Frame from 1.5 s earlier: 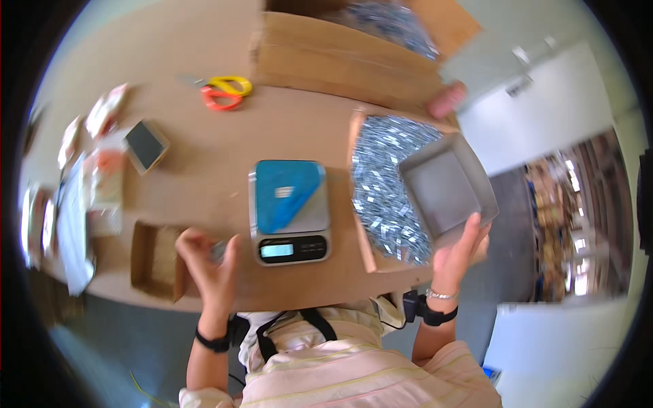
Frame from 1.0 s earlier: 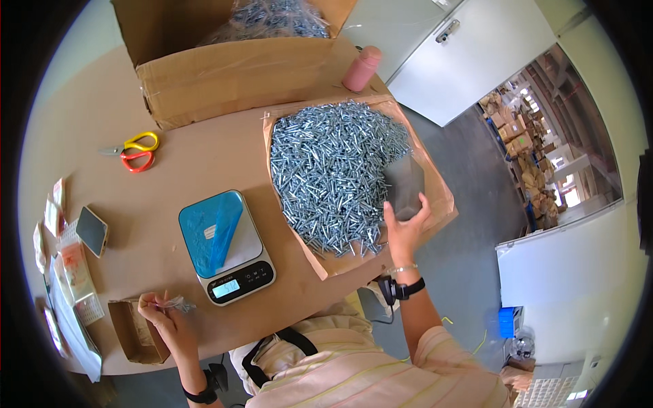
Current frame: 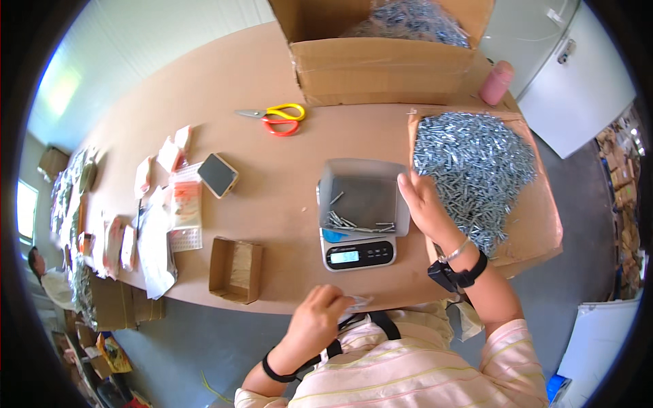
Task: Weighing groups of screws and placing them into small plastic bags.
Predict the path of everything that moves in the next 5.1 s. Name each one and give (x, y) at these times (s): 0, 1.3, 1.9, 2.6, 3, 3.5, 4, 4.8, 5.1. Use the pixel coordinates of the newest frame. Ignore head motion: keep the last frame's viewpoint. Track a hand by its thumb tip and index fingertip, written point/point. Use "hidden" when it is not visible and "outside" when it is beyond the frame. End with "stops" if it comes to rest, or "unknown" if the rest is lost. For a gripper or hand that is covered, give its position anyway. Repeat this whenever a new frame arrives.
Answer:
small clear zip bag: (356, 303) (367, 290) (440, 79) hidden hidden hidden hidden hidden hidden
small clear zip bag: hidden hidden hidden (244, 253) (233, 260) (276, 283) (278, 280) (360, 295) (354, 301)
pinch of silver screws: hidden hidden hidden hidden (461, 183) (406, 188) (447, 179) hidden hidden
left hand: (338, 310)/(352, 303) (364, 303)/(364, 298) (260, 274)/(253, 270) (247, 276)/(253, 260) (224, 262)/(223, 253) (268, 279)/(259, 272) (281, 281)/(283, 273) (376, 319)/(354, 292) (356, 300)/(349, 285)
right hand: (400, 179)/(387, 177) (376, 303)/(374, 293) (469, 72)/(468, 77) (446, 190)/(446, 166) (462, 189)/(462, 187) (418, 178)/(415, 174) (451, 181)/(448, 174) (366, 315)/(363, 278) (358, 307)/(365, 297)

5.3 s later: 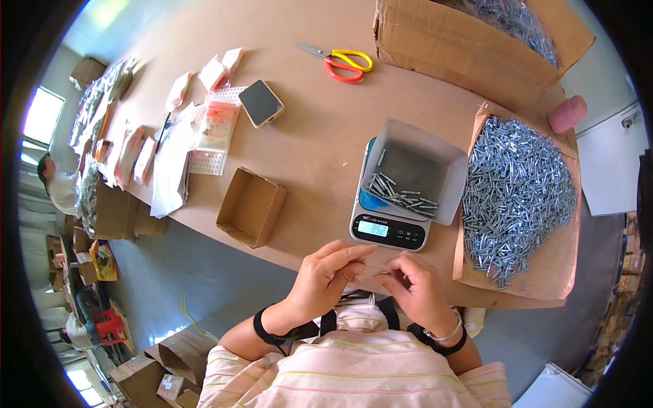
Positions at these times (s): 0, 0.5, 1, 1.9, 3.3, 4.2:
gray translucent plastic tray: (414, 171) (414, 171) (414, 171) (420, 174) (283, 213) (570, 256)
small clear zip bag: (369, 273) (337, 252) (319, 241) (337, 233) (354, 208) (311, 217)
batch of silver screws: (399, 195) (399, 195) (399, 195) (404, 198) (234, 233) (311, 217)
left hand: (359, 268)/(372, 256) (347, 252)/(328, 255) (328, 242)/(318, 219) (335, 238)/(328, 218) (367, 216)/(353, 206) (313, 229)/(297, 198)
right hand: (377, 280)/(388, 273) (403, 266)/(408, 257) (453, 247)/(454, 246) (462, 190)/(461, 156) (339, 269)/(343, 187) (559, 262)/(578, 278)

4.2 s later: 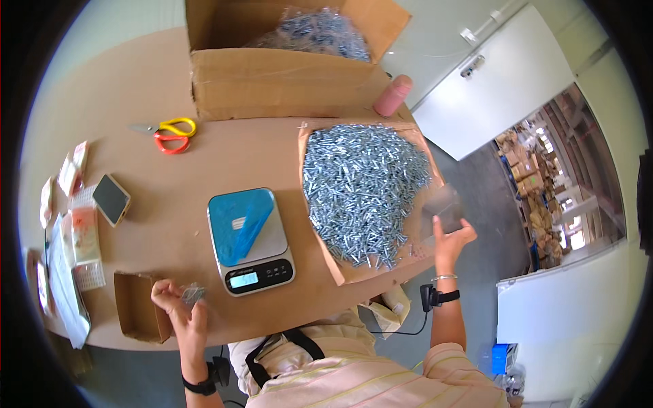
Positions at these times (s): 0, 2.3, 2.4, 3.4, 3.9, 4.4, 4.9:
gray translucent plastic tray: (443, 209) (251, 220) stops
small clear zip bag: (191, 295) hidden hidden (288, 309) hidden hidden hidden
small open cardboard box: (142, 307) (142, 307) (142, 307) (142, 307) (142, 307) (147, 263) (122, 155)
stack of red-striped zip bags: (85, 234) (85, 234) (85, 234) (85, 234) (85, 234) (85, 234) (101, 241)
clear printed outer wrapper: (85, 232) (85, 232) (85, 232) (85, 232) (85, 232) (85, 232) (101, 240)
batch of silver screws: (191, 295) hidden hidden (288, 313) hidden hidden hidden
left hand: (198, 305)/(171, 283) (270, 316)/(268, 315) (271, 316)/(268, 315) (247, 336)/(253, 329) (170, 349)/(149, 336) (175, 305)/(173, 294) (94, 211)/(71, 196)
right hand: (436, 219)/(463, 219) (294, 305)/(296, 301) (294, 306)/(295, 301) (292, 301)/(291, 292) (377, 41)/(387, 31) (398, 173)/(399, 158) (402, 221)/(403, 215)

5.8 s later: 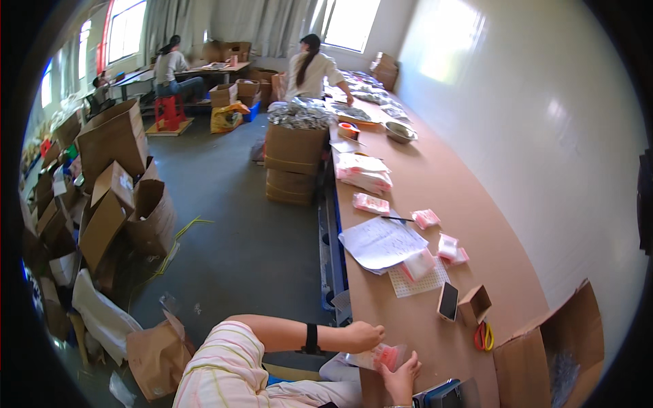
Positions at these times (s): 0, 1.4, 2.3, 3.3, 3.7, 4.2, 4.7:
stack of red-striped zip bags: (373, 357) hidden (385, 360) (402, 400) outside (392, 405) (387, 403)
clear printed outer wrapper: (377, 357) hidden (384, 361) (398, 402) outside outside (384, 407)
left hand: (367, 343)/(372, 337) (390, 364)/(387, 362) (372, 354)/(367, 358) (366, 395)/(386, 381) (358, 406)/(385, 398) outside/(378, 398) outside/(379, 401)
right hand: (383, 363)/(416, 353) (383, 368)/(385, 361) (400, 378)/(406, 374) outside/(408, 407) outside outside/(398, 403) (373, 407)/(382, 403)

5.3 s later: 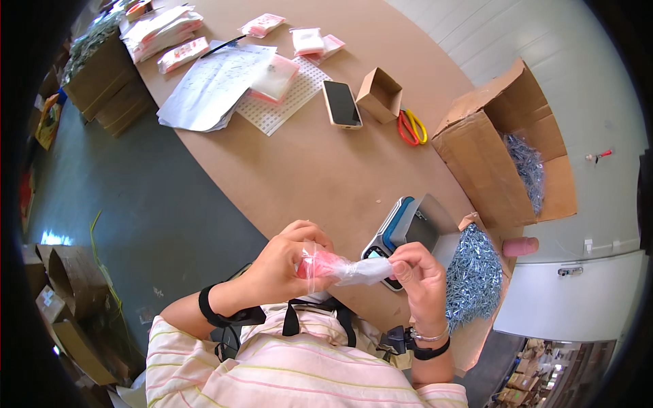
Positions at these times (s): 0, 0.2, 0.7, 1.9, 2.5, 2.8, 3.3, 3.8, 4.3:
small clear zip bag: hidden hidden hidden (307, 218) (302, 211) (285, 225) (318, 262) (323, 246) (314, 235)
stack of red-striped zip bags: (342, 269) (344, 251) (305, 169) (336, 181) stops
clear printed outer wrapper: (349, 270) (360, 256) (436, 135) (420, 123) stops
left hand: (328, 283)/(332, 265) (324, 268)/(331, 247) (292, 189)/(293, 174) (307, 205)/(331, 181) (285, 222)/(313, 195) (273, 271)/(288, 242) (301, 248)/(328, 242) (332, 241)/(332, 242) (318, 239)/(324, 228)
right hand: (400, 262)/(394, 258) (422, 241)/(418, 246) (474, 166)/(470, 163) (594, 280)/(585, 237) (555, 292)/(547, 266) (502, 300)/(491, 281) (476, 298)/(467, 295) (434, 297)/(451, 284) (455, 293)/(457, 288)

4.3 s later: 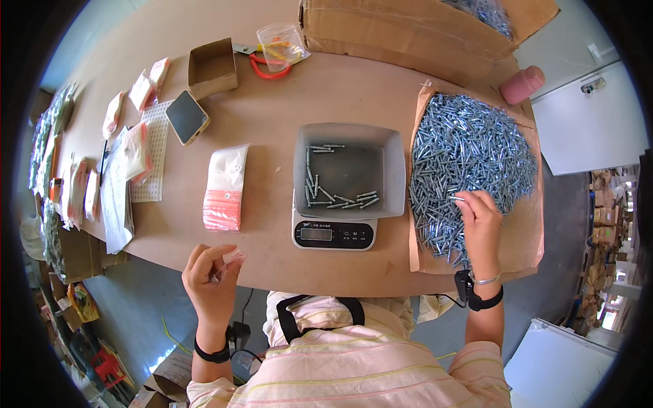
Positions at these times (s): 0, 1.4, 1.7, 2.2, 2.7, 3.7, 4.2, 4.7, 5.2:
gray translucent plastic tray: (349, 171) (349, 171) (349, 171) (349, 171) (349, 171) (258, 192) (256, 203) (512, 173) (521, 217)
small clear zip bag: (229, 262) (254, 228) (257, 234) (296, 273) (286, 275) (288, 190) (283, 199) (262, 217) (250, 233)
batch of silver screws: (332, 195) (332, 195) (332, 195) (332, 195) (332, 195) (283, 192) (283, 195) (263, 215) (248, 231)
left hand: (238, 260)/(232, 250) (268, 228)/(260, 213) (272, 234)/(262, 219) (306, 288)/(304, 251) (298, 272)/(294, 264) (294, 203)/(278, 198) (299, 199)/(280, 187) (285, 209)/(256, 206) (267, 230)/(246, 218)
right hand: (460, 203)/(459, 195) (463, 209)/(465, 205) (442, 187)/(449, 172) (298, 300)/(304, 287) (373, 262)/(368, 234) (271, 225)/(287, 124) (289, 276)/(272, 206) (517, 212)/(541, 215) (499, 223)/(530, 237)

